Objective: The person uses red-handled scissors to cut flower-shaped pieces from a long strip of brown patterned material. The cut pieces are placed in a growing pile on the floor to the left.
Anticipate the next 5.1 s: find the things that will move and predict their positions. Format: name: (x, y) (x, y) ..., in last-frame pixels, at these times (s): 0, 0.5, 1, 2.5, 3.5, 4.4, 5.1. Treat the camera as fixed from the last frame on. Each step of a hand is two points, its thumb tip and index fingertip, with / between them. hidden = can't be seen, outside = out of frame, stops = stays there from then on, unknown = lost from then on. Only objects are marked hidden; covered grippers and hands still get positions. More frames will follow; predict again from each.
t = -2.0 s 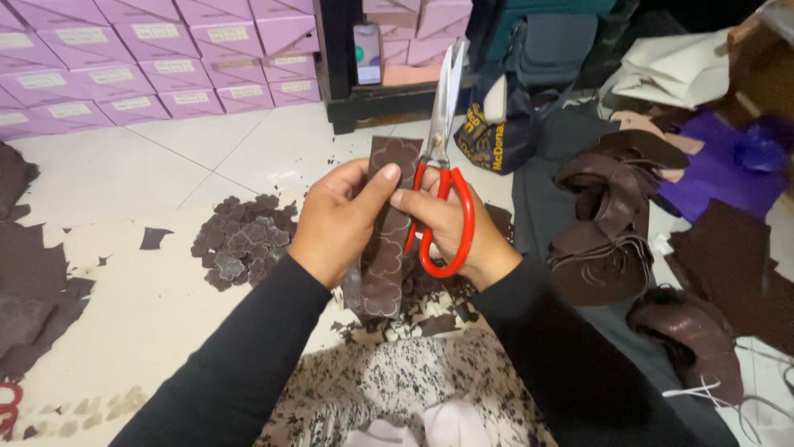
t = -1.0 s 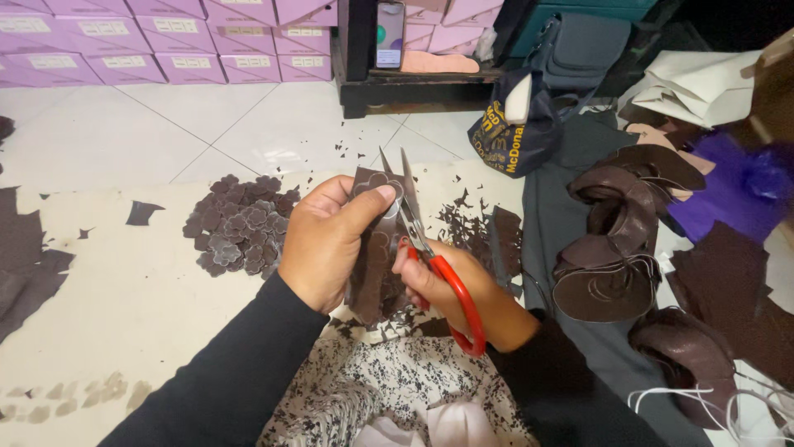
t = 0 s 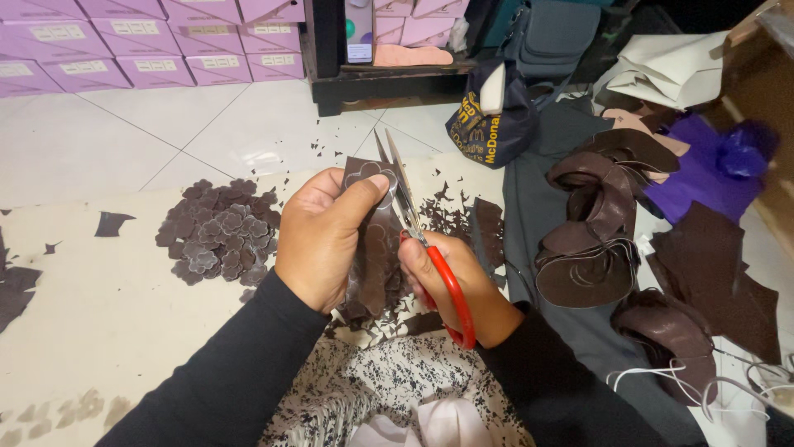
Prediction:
brown strip with flower outlines: (373, 236) (371, 248) (372, 246) (344, 249) (339, 245) (379, 167) (306, 172)
left hand: (376, 181)/(377, 186) (377, 182)/(386, 189) (375, 179)/(384, 182) (382, 193)/(391, 199) (380, 190)/(388, 192) (382, 184)/(394, 238) (366, 167)/(368, 166)
right hand: (407, 242)/(414, 276) (400, 250)/(404, 270) (408, 244)/(412, 276) (417, 254)/(433, 276) (416, 246)/(439, 276) (407, 234)/(431, 265) (407, 238)/(414, 269)

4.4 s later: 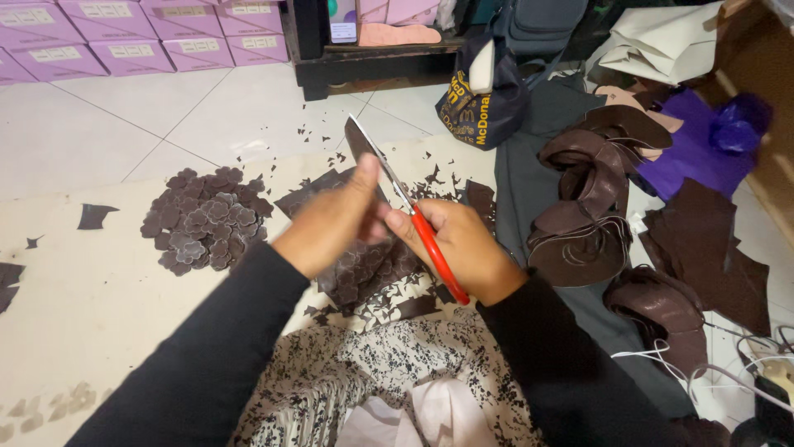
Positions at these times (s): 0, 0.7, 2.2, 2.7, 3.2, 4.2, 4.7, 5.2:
red-handled scissors: (411, 210) (405, 215) (412, 214) (412, 216) (412, 204) (406, 200) (399, 204) (395, 217)
brown strip with flower outlines: (362, 149) (284, 154) (275, 158) (269, 152) (302, 170) (316, 181) (286, 166) (266, 145)
left hand: (365, 166)/(381, 222) (346, 147)/(349, 147) (363, 159)/(366, 159) (360, 161)/(362, 171) (374, 161)/(381, 164) (358, 150)/(363, 214) (350, 146)/(356, 155) (348, 148)/(349, 140)
right hand: (392, 216)/(418, 247) (391, 220)/(401, 252) (397, 221)/(412, 249) (396, 225)/(416, 255) (409, 210)/(399, 246) (397, 194)/(378, 233) (389, 203)/(390, 247) (382, 228)/(384, 255)

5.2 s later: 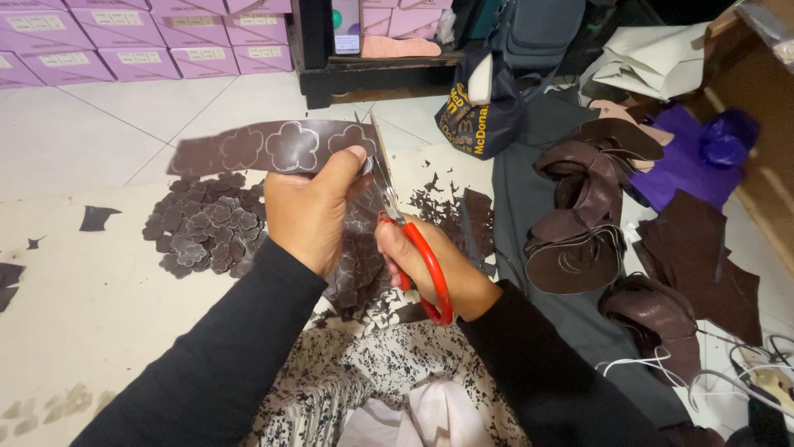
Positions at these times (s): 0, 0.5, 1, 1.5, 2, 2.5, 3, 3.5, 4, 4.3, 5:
red-handled scissors: (398, 219) (401, 211) (406, 212) (406, 217) (408, 216) (407, 213) (400, 196) (398, 200) (398, 195) (401, 198) (405, 195)
brown strip with flower outlines: (275, 147) (272, 143) (281, 125) (299, 121) (304, 119) (308, 128) (308, 135) (303, 124) (290, 102) (296, 101) (307, 91)
left hand: (354, 151)/(355, 143) (361, 154)/(361, 146) (354, 149)/(347, 132) (349, 147)/(346, 138) (364, 160)/(360, 146) (357, 154)/(352, 141) (362, 142)/(361, 134) (343, 133)/(342, 136) (354, 142)/(348, 124) (350, 140)/(348, 128) (351, 137)/(344, 114)
right hand: (386, 228)/(386, 256) (394, 220)/(391, 251) (396, 218)/(402, 250) (395, 223)/(406, 258) (399, 228)/(401, 251) (398, 222)/(410, 251) (388, 199)/(391, 233) (388, 205)/(401, 240) (388, 201)/(397, 235) (390, 204)/(402, 238) (394, 199)/(408, 237)

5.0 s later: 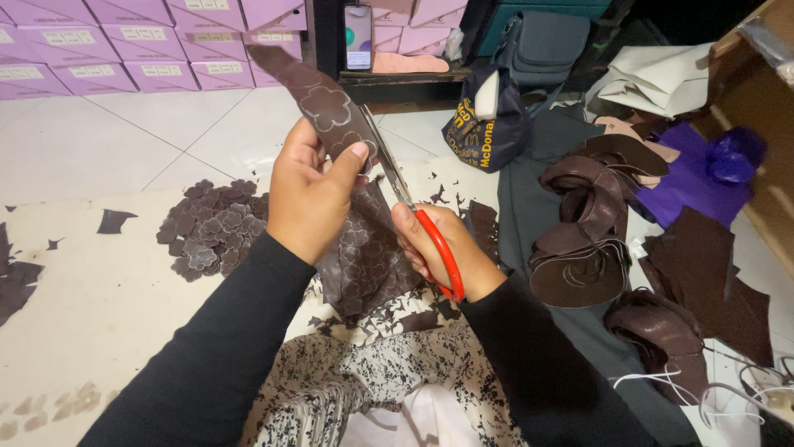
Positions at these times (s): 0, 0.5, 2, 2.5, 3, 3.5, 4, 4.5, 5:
brown strip with flower outlines: (320, 103) (336, 104) (333, 97) (350, 94) (358, 108) (365, 116) (369, 124) (362, 139) (376, 138)
left hand: (361, 147)/(354, 125) (371, 157)/(358, 113) (364, 156)/(354, 116) (368, 155)/(354, 104) (370, 159)/(364, 116) (360, 155)/(354, 103) (363, 157)/(353, 104) (355, 159)/(336, 111) (361, 159)/(360, 162)
right hand: (400, 207)/(413, 245) (396, 221)/(397, 249) (391, 218)/(405, 250) (392, 214)/(402, 246) (396, 215)/(405, 248) (391, 221)/(403, 250) (394, 220)/(406, 248) (389, 225)/(410, 250) (393, 229)/(401, 243)

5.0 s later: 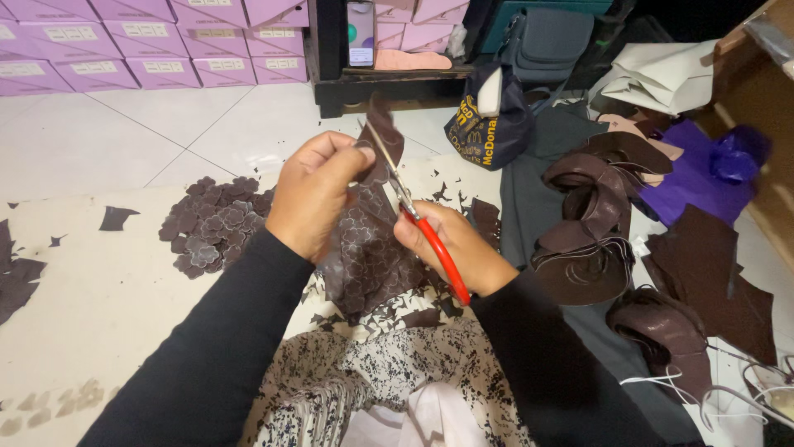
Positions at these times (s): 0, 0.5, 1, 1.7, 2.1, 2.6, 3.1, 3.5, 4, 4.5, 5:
red-handled scissors: (413, 211) (419, 208) (419, 205) (415, 206) (412, 209) (408, 211) (413, 205) (415, 206) (413, 211) (407, 196) (382, 166)
brown strip with flower outlines: (380, 134) (394, 82) (371, 93) (369, 100) (373, 105) (373, 131) (394, 129) (392, 137) (395, 145) (393, 134) (387, 116)
left hand: (365, 155)/(364, 158) (382, 161)/(377, 150) (383, 157)/(371, 155) (372, 152)/(366, 149) (367, 151)/(360, 142) (363, 159)/(345, 135) (383, 159)/(387, 161) (372, 158)/(377, 160) (368, 157)/(377, 160) (368, 142)/(376, 141) (365, 113)/(367, 110)
right hand: (397, 225)/(404, 240) (405, 219)/(407, 236) (410, 209)/(408, 242) (405, 213)/(415, 244) (396, 216)/(414, 247) (394, 221)/(414, 248) (400, 212)/(410, 240) (400, 212)/(421, 245) (401, 223)/(418, 249) (395, 204)/(409, 236) (370, 165)/(377, 201)

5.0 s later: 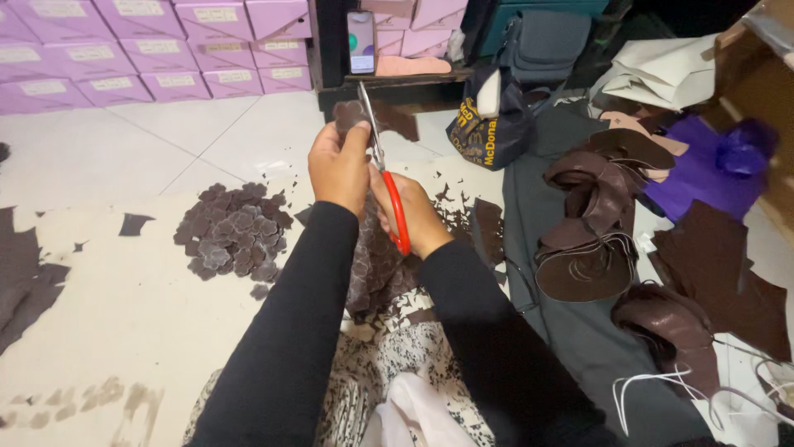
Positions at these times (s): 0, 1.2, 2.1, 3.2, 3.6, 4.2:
red-handled scissors: (381, 168) (361, 189) (372, 185) (380, 184) (385, 176) (372, 181)
brown strip with flower outlines: (385, 120) (356, 134) (373, 136) (388, 143) (392, 128) (366, 136)
left hand: (363, 118)/(366, 115) (318, 131)/(319, 134) (324, 130)/(330, 132) (343, 136)/(350, 143) (354, 134)/(354, 138) (345, 131)/(344, 133)
right hand: (369, 167)/(377, 202) (351, 195)/(364, 229) (361, 188)/(379, 226) (376, 187)/(371, 226) (376, 178)/(374, 214) (363, 188)/(371, 223)

